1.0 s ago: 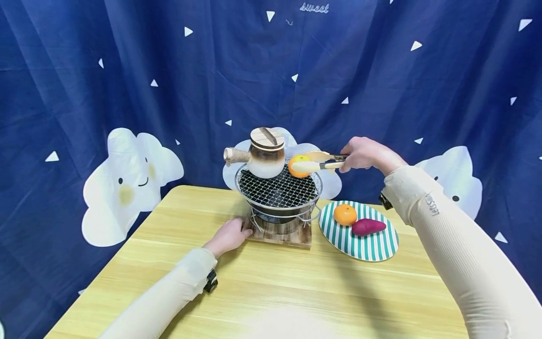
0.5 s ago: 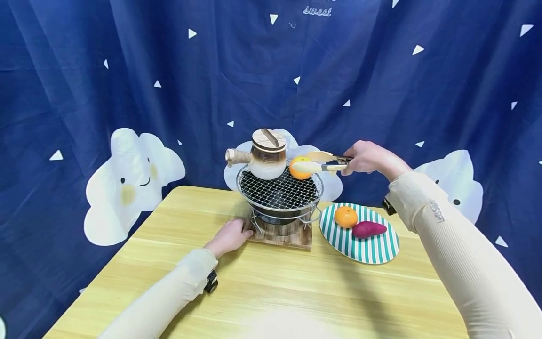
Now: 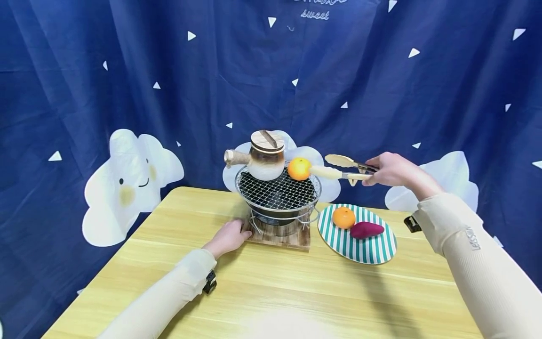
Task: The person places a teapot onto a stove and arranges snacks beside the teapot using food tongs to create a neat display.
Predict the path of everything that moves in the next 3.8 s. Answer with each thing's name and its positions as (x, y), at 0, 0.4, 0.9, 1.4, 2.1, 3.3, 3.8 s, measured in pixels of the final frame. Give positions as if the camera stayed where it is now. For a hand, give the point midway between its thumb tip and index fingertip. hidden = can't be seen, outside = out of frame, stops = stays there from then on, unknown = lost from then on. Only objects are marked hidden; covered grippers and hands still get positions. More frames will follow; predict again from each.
metal food tongs with cream tips: (349, 170) (369, 188) (376, 207) (372, 217) (369, 217) (374, 202) (377, 188)
orange: (344, 218) (344, 218) (344, 218) (344, 218) (343, 218) (346, 204) (347, 192)
right hand: (365, 175) (385, 190) (389, 216) (385, 222) (383, 225) (391, 207) (395, 191)

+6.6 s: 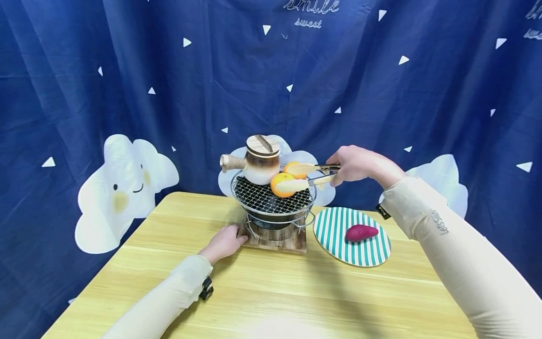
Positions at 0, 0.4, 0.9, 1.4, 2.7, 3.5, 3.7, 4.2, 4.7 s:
metal food tongs with cream tips: (313, 175) (329, 175) (364, 192) (385, 209) (390, 232) (388, 232) (388, 232) (388, 224) (384, 213)
purple sweet potato: (361, 233) (361, 233) (361, 233) (361, 233) (361, 233) (357, 233) (357, 233) (356, 225) (348, 216)
right hand: (327, 174) (345, 177) (378, 192) (401, 213) (408, 232) (405, 236) (406, 237) (406, 227) (402, 214)

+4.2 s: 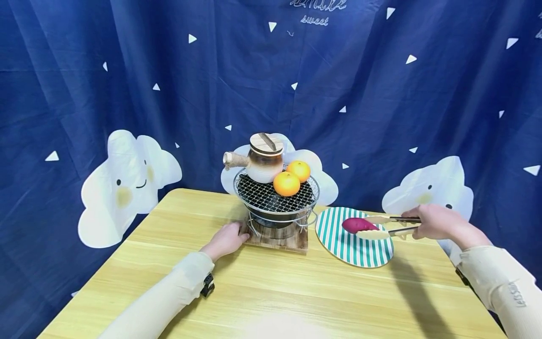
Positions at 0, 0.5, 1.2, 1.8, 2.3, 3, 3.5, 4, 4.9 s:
metal food tongs with cream tips: (392, 226) (388, 214) (379, 203) (351, 191) (318, 183) (291, 179) (286, 178) (278, 180) (275, 180)
purple sweet potato: (359, 226) (352, 216) (340, 210) (309, 199) (279, 191) (257, 184) stops
right hand: (410, 229) (406, 215) (397, 202) (367, 189) (334, 181) (307, 181) (302, 182) (293, 184) (293, 185)

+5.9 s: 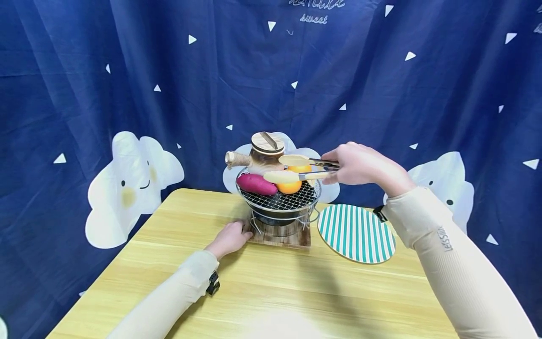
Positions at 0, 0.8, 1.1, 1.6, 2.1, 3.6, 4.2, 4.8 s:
metal food tongs with cream tips: (305, 169) (348, 179) (360, 185) (376, 193) (388, 206) (402, 240) (402, 246) (400, 246)
right hand: (321, 173) (362, 182) (375, 189) (390, 199) (403, 212) (418, 248) (417, 254) (413, 254)

